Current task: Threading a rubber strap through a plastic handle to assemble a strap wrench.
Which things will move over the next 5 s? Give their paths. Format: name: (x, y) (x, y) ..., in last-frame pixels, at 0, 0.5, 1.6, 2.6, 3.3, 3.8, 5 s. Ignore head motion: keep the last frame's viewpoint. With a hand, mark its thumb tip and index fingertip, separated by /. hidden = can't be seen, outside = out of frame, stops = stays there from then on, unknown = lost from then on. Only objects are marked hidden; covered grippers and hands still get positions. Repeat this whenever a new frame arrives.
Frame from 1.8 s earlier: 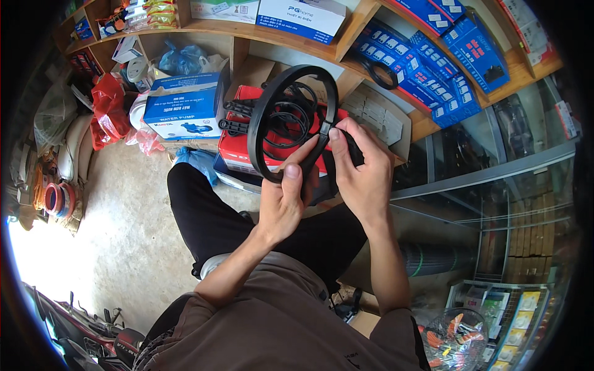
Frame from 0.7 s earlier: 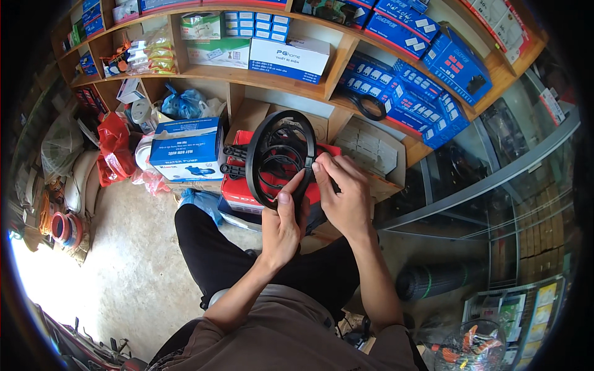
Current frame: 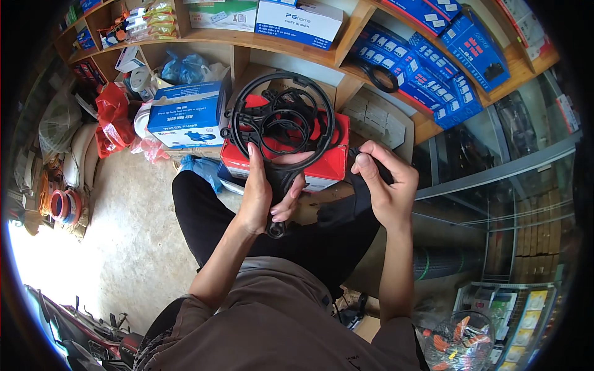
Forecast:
black plastic ring wrench: (282, 153) (295, 162) (303, 166) (322, 171) (316, 187) (315, 175) (341, 140)
black cloth strip: (351, 197) (337, 181) (337, 196) (349, 193) (367, 203) (350, 201) (333, 206)
left hand: (247, 141)/(311, 154) (266, 144)/(321, 161) (265, 159)/(326, 176) (286, 180)/(315, 168) (297, 186)/(294, 168) (282, 175)/(295, 151) (321, 131)/(343, 127)
right hand: (358, 157)/(356, 146) (358, 158)/(350, 144) (349, 180)/(346, 172) (360, 156)/(363, 153) (376, 172)/(381, 166) (337, 187)/(339, 178) (329, 185)/(330, 176)

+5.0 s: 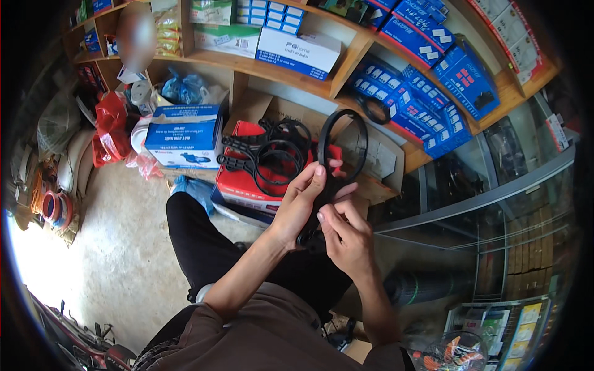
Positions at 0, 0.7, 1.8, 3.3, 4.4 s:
black plastic ring wrench: (334, 174) (303, 154) (289, 169) (312, 170) (284, 168)
black cloth strip: (325, 237) (339, 242) (326, 226) (327, 223) (317, 223)
left hand: (316, 166)/(337, 162) (275, 151)/(299, 147) (316, 201)/(295, 182) (334, 200)/(331, 200) (320, 195)/(306, 200)
right hand: (321, 217)/(323, 209) (358, 200)/(350, 199) (335, 214)/(335, 204) (336, 202)/(338, 189) (313, 210)/(323, 189)

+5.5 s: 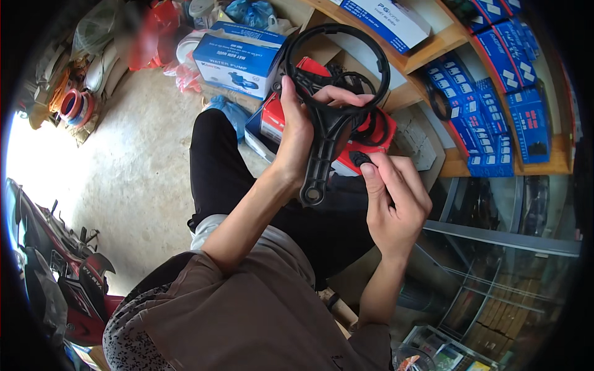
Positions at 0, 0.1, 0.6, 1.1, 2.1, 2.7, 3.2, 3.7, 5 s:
black plastic ring wrench: (332, 107) (330, 113) (342, 117) (345, 116) (350, 124) (346, 106) (357, 98) (370, 91) (384, 107)
black cloth strip: (357, 181) (346, 183) (335, 192) (322, 208) (339, 218) (332, 192) (332, 191) (344, 175) (397, 186)
left hand: (276, 74)/(356, 101) (275, 75)/(353, 119) (297, 83)/(360, 113) (314, 82)/(350, 122) (307, 85)/(353, 117) (312, 82)/(350, 120) (333, 69)/(362, 112) (340, 59)/(370, 103) (403, 157)/(399, 151)
right hand: (364, 164)/(372, 152) (352, 166)/(360, 153) (339, 165)/(348, 159) (325, 183)/(334, 185) (355, 200)/(354, 192) (332, 181)/(336, 181) (346, 160)/(350, 156) (350, 164)/(355, 159) (413, 167)/(421, 155)

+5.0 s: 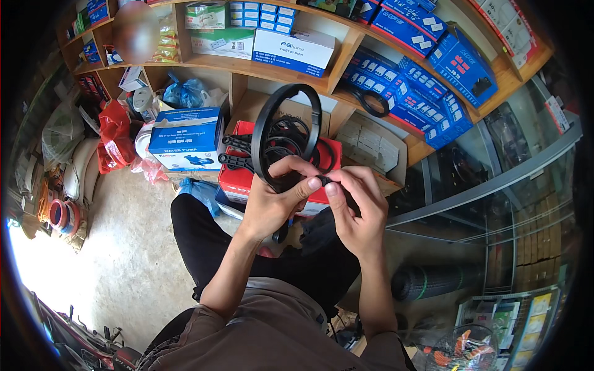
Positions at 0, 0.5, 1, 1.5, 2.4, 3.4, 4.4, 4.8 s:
black plastic ring wrench: (287, 148) (274, 147) (258, 163) (256, 170) (266, 175) (277, 180) (264, 177) (249, 182)
black cloth strip: (325, 206) (320, 218) (316, 224) (309, 227) (313, 221) (311, 241) (312, 230) (306, 236)
left hand: (319, 181)/(317, 177) (291, 143)/(303, 155) (224, 145)/(281, 147) (218, 157)/(278, 157) (235, 167)/(290, 164) (238, 159)/(292, 142) (241, 171)/(284, 149) (232, 190)/(269, 150)
right hand: (330, 185)/(333, 171) (332, 189)/(334, 181) (297, 217)/(300, 208) (292, 220)/(295, 212) (298, 212)/(300, 202) (305, 233)/(305, 231) (292, 224)/(296, 219) (292, 224)/(295, 212)

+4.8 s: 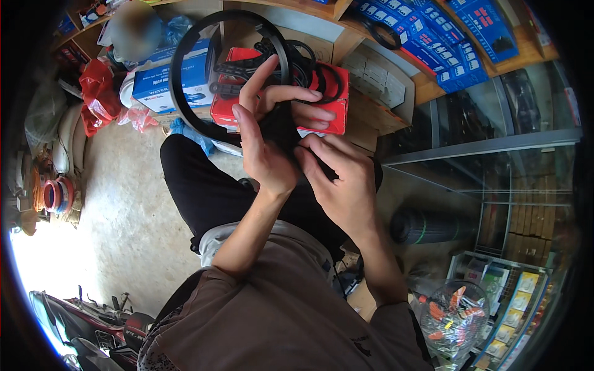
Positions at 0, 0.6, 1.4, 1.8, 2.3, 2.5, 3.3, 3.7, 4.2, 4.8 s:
black plastic ring wrench: (249, 100) (243, 101) (269, 90) (273, 98) (296, 107) (306, 110) (285, 99) (316, 114) (294, 106) (308, 106)
black cloth strip: (321, 169) (312, 179) (308, 176) (343, 153) (344, 154) (333, 159) (324, 175) (340, 163) (338, 161) (355, 148)
left hand: (225, 110)/(275, 61) (225, 118)/(282, 60) (229, 95)/(288, 53) (234, 96)/(274, 45) (243, 93)/(311, 56) (243, 85)/(341, 73) (220, 100)/(318, 69) (240, 116)/(342, 72) (212, 99)/(287, 42) (217, 96)/(323, 55)
right hand: (303, 153)/(306, 138) (306, 163)/(308, 150) (315, 140)/(320, 127) (328, 141)/(336, 128) (317, 134)/(324, 117) (311, 136)/(315, 121) (307, 155)/(306, 138) (352, 156)/(343, 143) (343, 158)/(339, 145) (335, 131)/(340, 118)

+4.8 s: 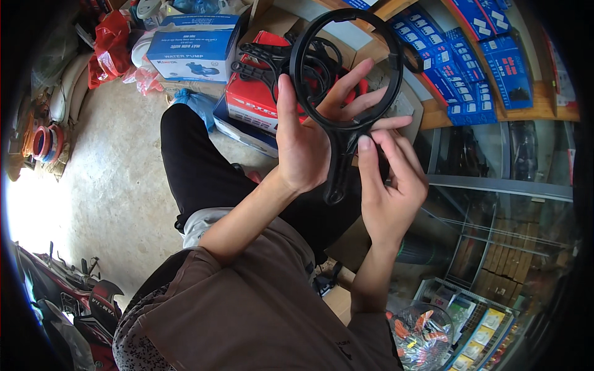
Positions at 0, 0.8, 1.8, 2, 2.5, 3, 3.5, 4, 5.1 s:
black plastic ring wrench: (344, 111) (342, 111) (342, 111) (343, 106) (339, 90) (334, 92) (341, 94) (328, 111) (340, 118)
black cloth strip: (379, 162) (340, 175) (364, 154) (356, 165) (346, 162) (371, 165) (368, 169) (381, 176) (357, 179)
left hand: (260, 77)/(366, 66) (290, 72)/(379, 91) (271, 66)/(373, 93) (274, 70)/(370, 90) (269, 105)/(370, 93) (363, 134)/(369, 121) (373, 141)/(368, 138) (279, 62)/(360, 97) (312, 55)/(374, 107)
right hand: (363, 142)/(371, 131) (342, 149)/(345, 138) (371, 147)/(369, 134) (368, 144)/(369, 130) (349, 144)/(351, 143) (373, 161)/(388, 141) (375, 162)/(386, 153) (369, 159)/(381, 149) (352, 169)/(343, 150)

